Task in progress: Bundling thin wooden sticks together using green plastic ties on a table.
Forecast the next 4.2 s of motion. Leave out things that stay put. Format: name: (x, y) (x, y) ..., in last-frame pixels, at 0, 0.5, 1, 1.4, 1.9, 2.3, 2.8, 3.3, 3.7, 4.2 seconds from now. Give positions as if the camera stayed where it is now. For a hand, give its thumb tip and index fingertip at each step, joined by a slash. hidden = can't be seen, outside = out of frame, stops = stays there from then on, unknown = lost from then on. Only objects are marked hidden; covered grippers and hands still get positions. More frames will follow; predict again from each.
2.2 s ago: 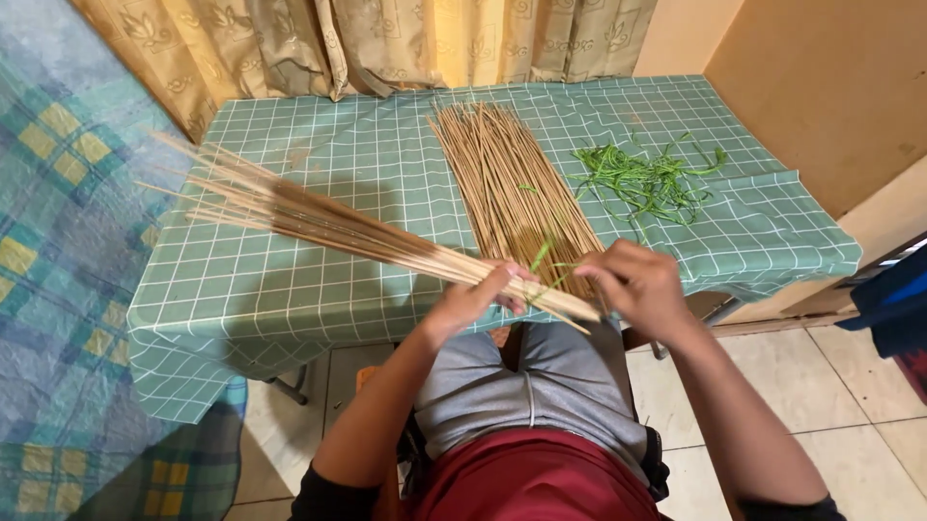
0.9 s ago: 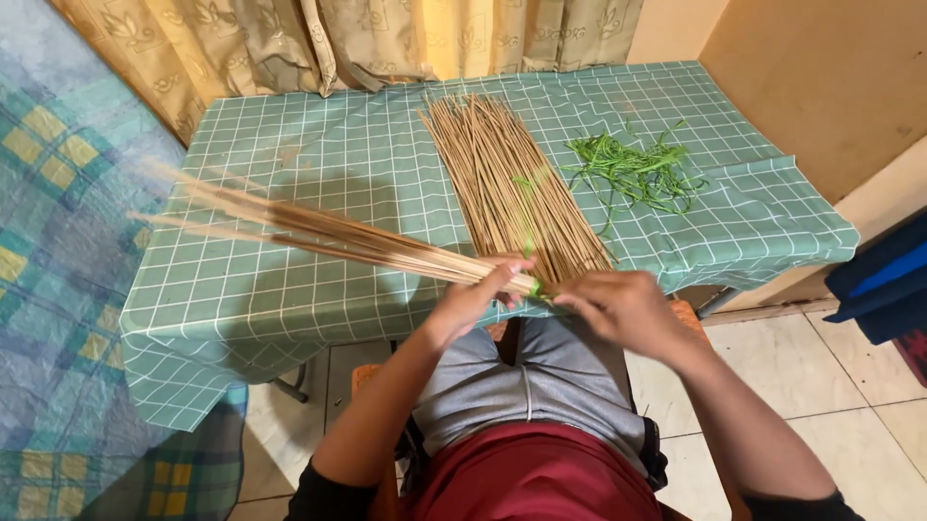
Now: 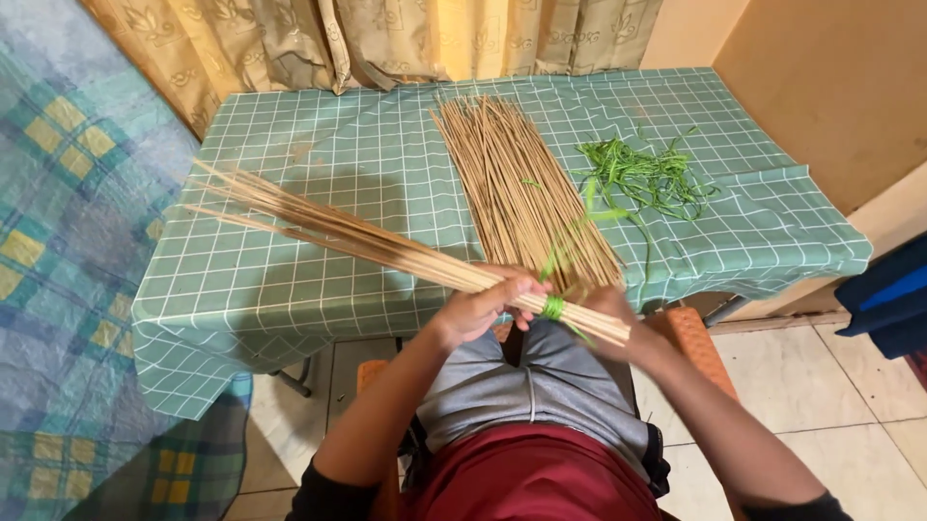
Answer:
bundle of thin wooden sticks: (406, 256) (381, 241) (366, 242) (403, 252) (371, 248) (415, 254) (366, 234) (415, 271) (364, 239) (384, 245)
green plastic tie: (552, 305) (546, 299) (529, 278) (549, 300) (538, 287) (544, 307) (537, 293) (531, 268) (537, 292) (537, 301)
left hand: (529, 285)/(544, 290) (527, 278)/(537, 282) (508, 258)/(519, 259) (527, 287)/(536, 289) (516, 270)/(527, 269) (520, 286)/(532, 288) (521, 283)/(527, 273) (503, 262)/(513, 254) (522, 282)/(520, 239) (537, 285)/(534, 268)
right hand: (560, 308)/(561, 313) (578, 281)/(578, 280) (545, 334)/(536, 327) (581, 276)/(579, 270) (561, 320)/(541, 308) (547, 325)/(553, 331) (546, 321)/(545, 320) (555, 306)/(542, 297) (561, 303)/(572, 305) (559, 324)/(564, 324)

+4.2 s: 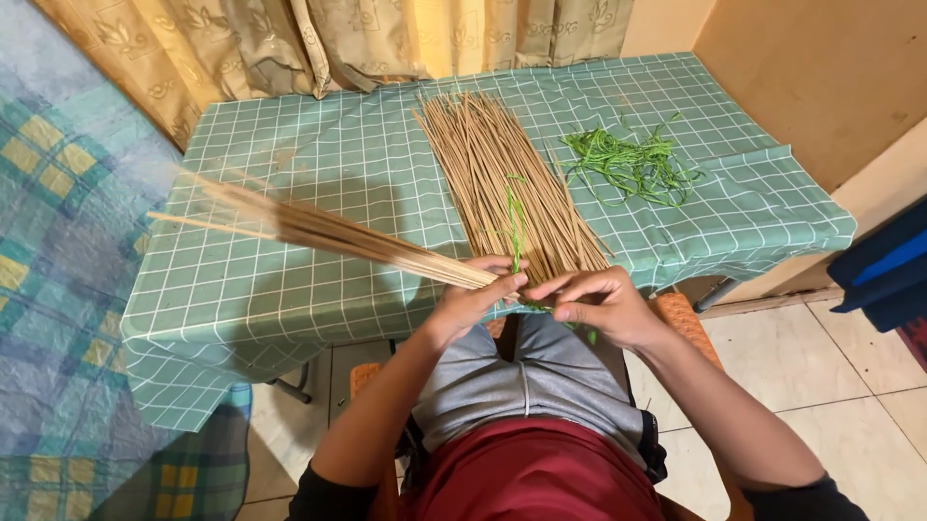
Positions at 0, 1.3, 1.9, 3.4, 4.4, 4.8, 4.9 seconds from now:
bundle of thin wooden sticks: (369, 246) (395, 231) (378, 233) (399, 221) (411, 202) (588, 147) (590, 150)
green plastic tie: (524, 294) (521, 273) (530, 294) (529, 304) (537, 278) (623, 222) (627, 222)
left hand: (525, 278)/(522, 262) (521, 287)/(514, 274) (536, 299)/(538, 282) (519, 271)/(514, 284) (509, 261)/(508, 253) (494, 254)/(499, 249) (487, 250)/(493, 247)
right hand: (547, 316)/(552, 316) (567, 331)/(520, 280) (534, 292)/(536, 265) (543, 287)/(538, 268) (543, 293)/(533, 270) (616, 237)/(622, 209) (623, 238)/(623, 214)

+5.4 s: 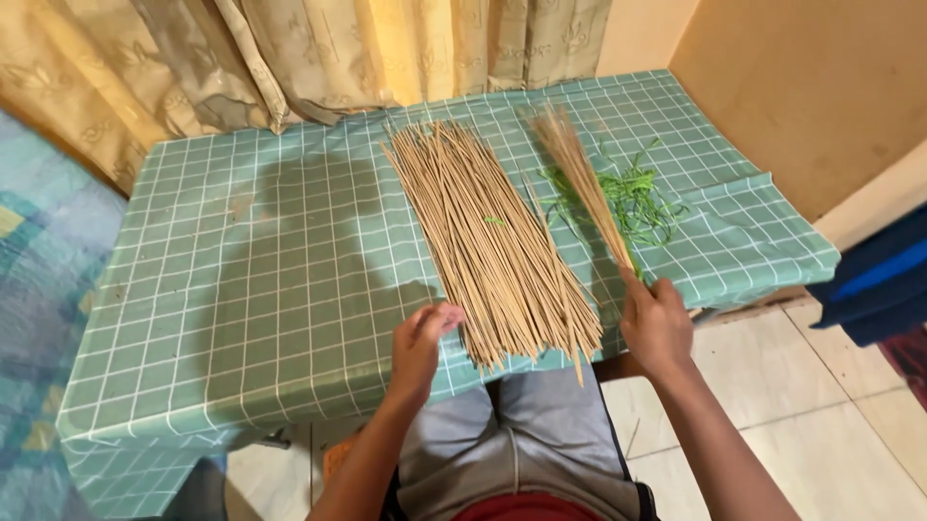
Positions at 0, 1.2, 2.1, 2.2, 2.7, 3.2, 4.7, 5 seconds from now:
bundle of thin wooden sticks: (591, 195) (584, 216) stops
green plastic tie: (636, 272) (616, 268) stops
thin wooden stick: hidden hidden (533, 220) (522, 219) (498, 212) (449, 212) (443, 302) (434, 301)
left hand: (445, 309)/(459, 311) (465, 240)/(457, 223) (490, 265)/(497, 272) (500, 267)/(510, 273) (508, 296)/(516, 262) (484, 281)/(483, 259) (457, 359)/(448, 333) (452, 353)/(443, 327)
right hand: (629, 298)/(622, 273) (533, 275)/(539, 251) (546, 267)/(548, 271) (537, 269)/(534, 273) (512, 277)/(506, 283) (555, 269)/(556, 277) (552, 366)/(563, 361) (543, 368)/(557, 365)

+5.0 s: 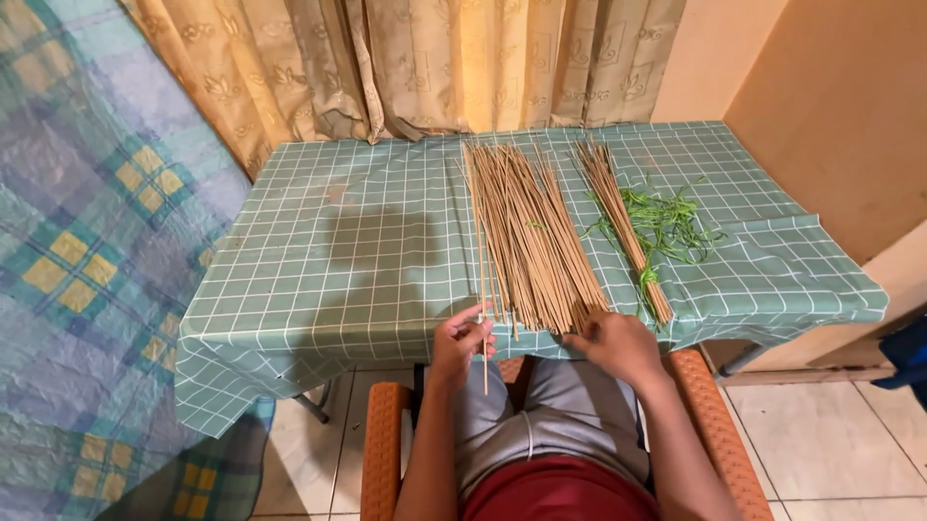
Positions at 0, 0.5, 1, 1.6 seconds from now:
thin wooden stick: (481, 278) (498, 275) (506, 276) (502, 266)
thin wooden stick: hidden (572, 255) (516, 283) (506, 269)
left hand: (490, 322)/(485, 304) (512, 316)/(503, 299) (530, 303)/(517, 297) (506, 302)/(510, 289)
right hand: (568, 343)/(583, 346) (576, 321)/(581, 330) (525, 392)/(539, 389) (529, 352)/(538, 356)

